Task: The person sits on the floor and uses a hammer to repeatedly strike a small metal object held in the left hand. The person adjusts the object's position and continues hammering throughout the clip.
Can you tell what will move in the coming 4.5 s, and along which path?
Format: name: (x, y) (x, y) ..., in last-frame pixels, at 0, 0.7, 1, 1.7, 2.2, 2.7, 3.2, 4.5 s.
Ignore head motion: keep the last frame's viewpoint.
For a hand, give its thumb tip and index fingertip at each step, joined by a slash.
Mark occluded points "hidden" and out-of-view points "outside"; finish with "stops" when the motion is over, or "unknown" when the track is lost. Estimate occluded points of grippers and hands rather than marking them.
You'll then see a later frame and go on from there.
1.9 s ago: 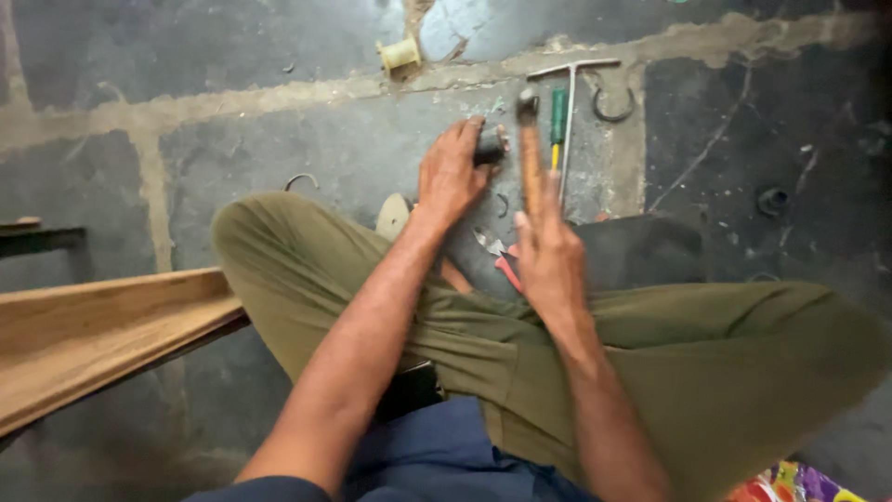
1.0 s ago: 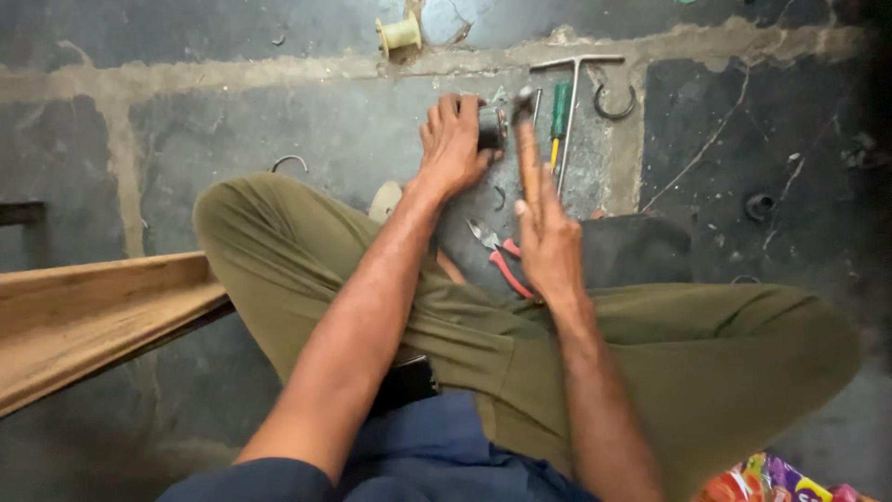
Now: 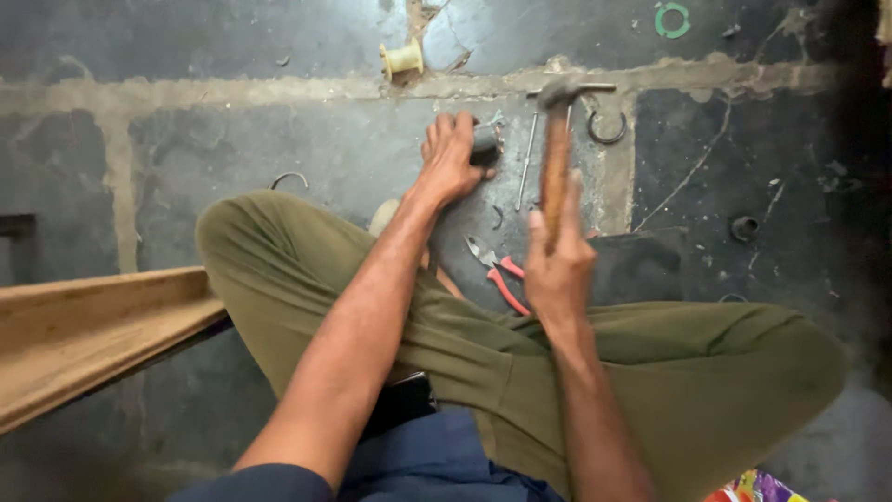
wooden-handled hammer: (555, 170) (571, 176) (557, 176) (602, 205) stops
dark cylindrical metal motor part: (481, 145) (479, 150) (478, 150) (471, 200) (481, 198) (480, 214) (480, 214) (500, 210)
left hand: (491, 173)/(474, 121) (489, 173)/(471, 121) (489, 175)/(476, 121) (474, 225)/(474, 171) (495, 233)/(491, 170) (397, 389)/(390, 349) (396, 440)/(389, 370) (509, 221)/(510, 189)
right hand: (536, 212)/(582, 170) (536, 220)/(583, 183) (544, 209)/(590, 173) (517, 225)/(516, 183) (519, 219)/(531, 217) (514, 224)/(534, 208) (513, 226)/(532, 208) (524, 228)/(539, 198)

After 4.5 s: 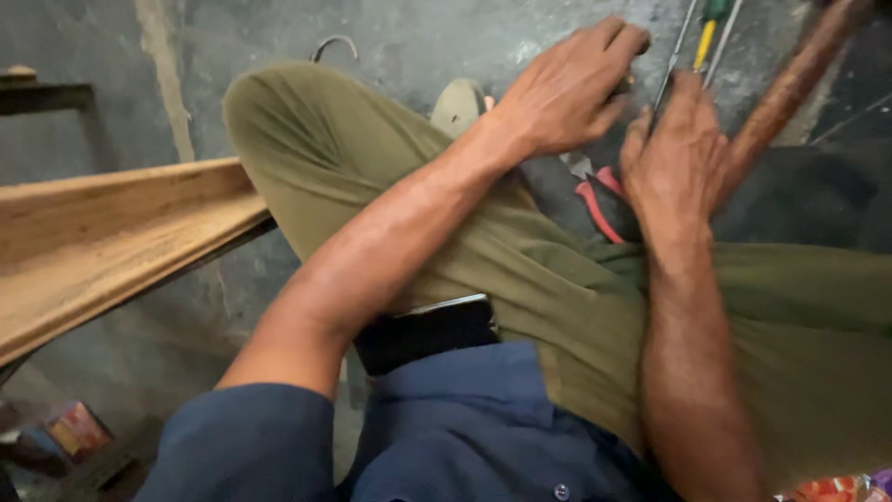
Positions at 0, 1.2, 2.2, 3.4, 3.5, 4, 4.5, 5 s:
dark cylindrical metal motor part: (610, 86) (611, 53) (607, 59) (614, 57) (613, 56) (606, 49) (597, 43) (597, 43)
thin metal rod: (676, 56) (676, 56) (676, 56) (661, 56) (685, 42) (660, 17) outside outside
left hand: (621, 103)/(634, 54) (624, 66)/(630, 4) (621, 76)/(624, 12) (619, 74)/(643, 9) (629, 74)/(643, 4) (658, 36)/outside outside outside
right hand: (642, 114)/(676, 70) (428, 347)/(391, 315) (460, 367)/(393, 305) (643, 107)/(678, 55) (663, 92)/(687, 37) (659, 58)/(667, 26) (748, 39)/(775, 14) (656, 57)/(690, 12)

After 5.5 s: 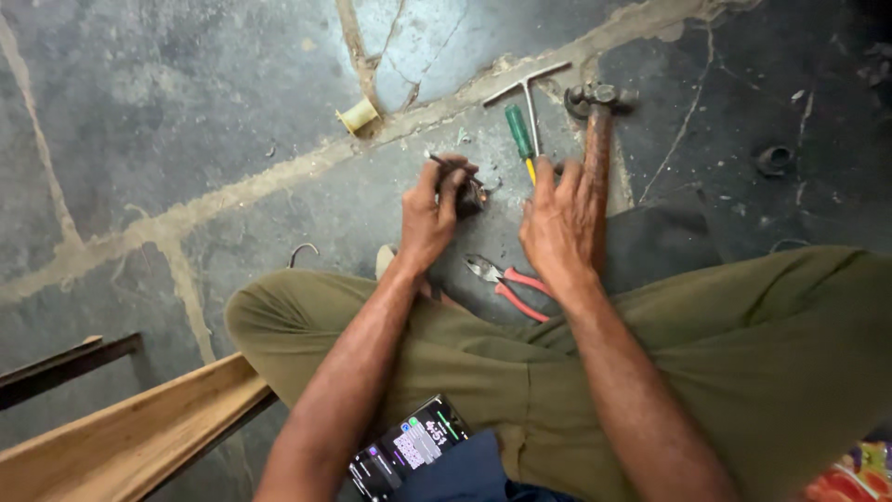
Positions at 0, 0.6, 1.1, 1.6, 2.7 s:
wooden-handled hammer: (596, 170) (598, 171) (513, 191) (490, 196) (502, 203)
dark cylindrical metal motor part: (466, 197) (468, 189) (460, 172) stops
thin metal rod: (457, 172) (492, 213) (492, 213) (492, 213) hidden
left hand: (456, 171)/(459, 161) (490, 211)/(466, 164) (485, 193)/(450, 157) stops
right hand: (527, 206)/(545, 159) (580, 202)/(621, 145) (510, 231)/(535, 181) (498, 232)/(522, 175) (508, 227)/(525, 176)

